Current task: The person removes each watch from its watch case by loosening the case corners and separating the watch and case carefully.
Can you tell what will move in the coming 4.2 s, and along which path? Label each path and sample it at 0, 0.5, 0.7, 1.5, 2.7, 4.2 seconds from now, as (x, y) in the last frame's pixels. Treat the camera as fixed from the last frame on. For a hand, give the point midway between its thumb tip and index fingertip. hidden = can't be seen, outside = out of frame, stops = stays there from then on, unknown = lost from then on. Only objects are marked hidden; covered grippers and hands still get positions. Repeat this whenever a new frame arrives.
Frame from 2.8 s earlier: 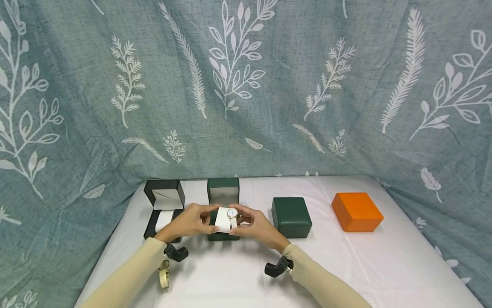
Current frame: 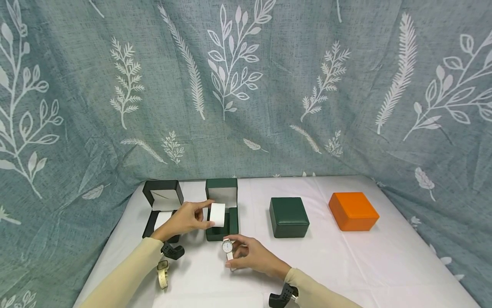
white-strap round watch: (228, 249) (227, 252) (226, 253) (222, 258) stops
right hand: (232, 247) (231, 248) (230, 248) (226, 247) (230, 245) (239, 221)

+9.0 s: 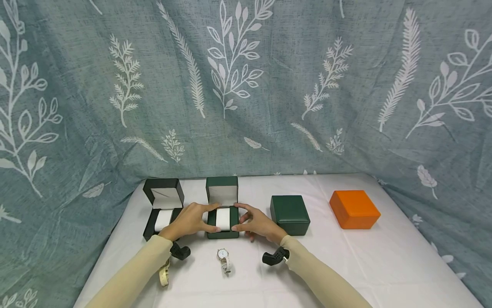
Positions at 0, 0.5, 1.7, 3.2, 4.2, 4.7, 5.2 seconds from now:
left hand: (228, 215) (227, 216) (226, 212) (246, 213) (265, 216) (269, 219) (274, 221)
right hand: (240, 213) (240, 213) (240, 214) (254, 209) (278, 211) (290, 213) (298, 213)

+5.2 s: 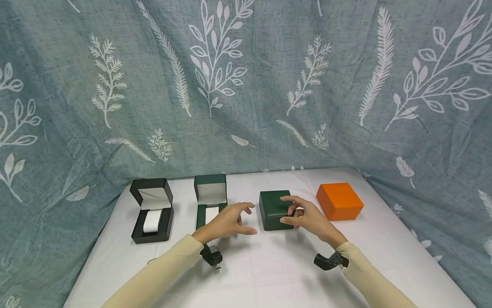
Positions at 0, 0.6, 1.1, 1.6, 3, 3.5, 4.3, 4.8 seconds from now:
left hand: (262, 216) (264, 212) (266, 211) (268, 211) stops
right hand: (285, 207) (292, 207) (295, 208) (295, 208) (294, 205) stops

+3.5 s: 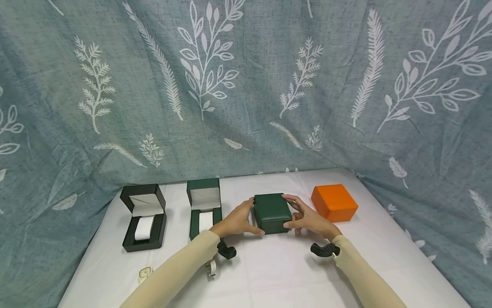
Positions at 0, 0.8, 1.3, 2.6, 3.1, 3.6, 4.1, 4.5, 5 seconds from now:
right hand: (289, 207) (288, 207) (288, 206) (287, 201) (287, 198) (286, 195) (286, 192) (286, 189) (288, 185)

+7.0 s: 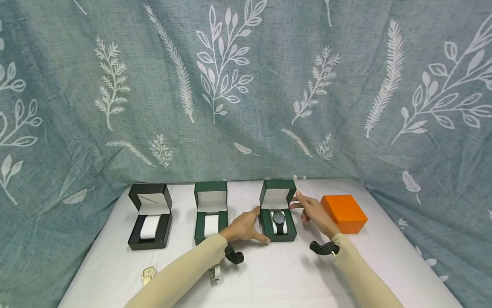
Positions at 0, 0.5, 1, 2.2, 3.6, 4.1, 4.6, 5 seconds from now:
left hand: (271, 220) (272, 221) (271, 220) (271, 220) (278, 217) (281, 218) stops
right hand: (298, 194) (295, 206) (295, 215) (294, 220) stops

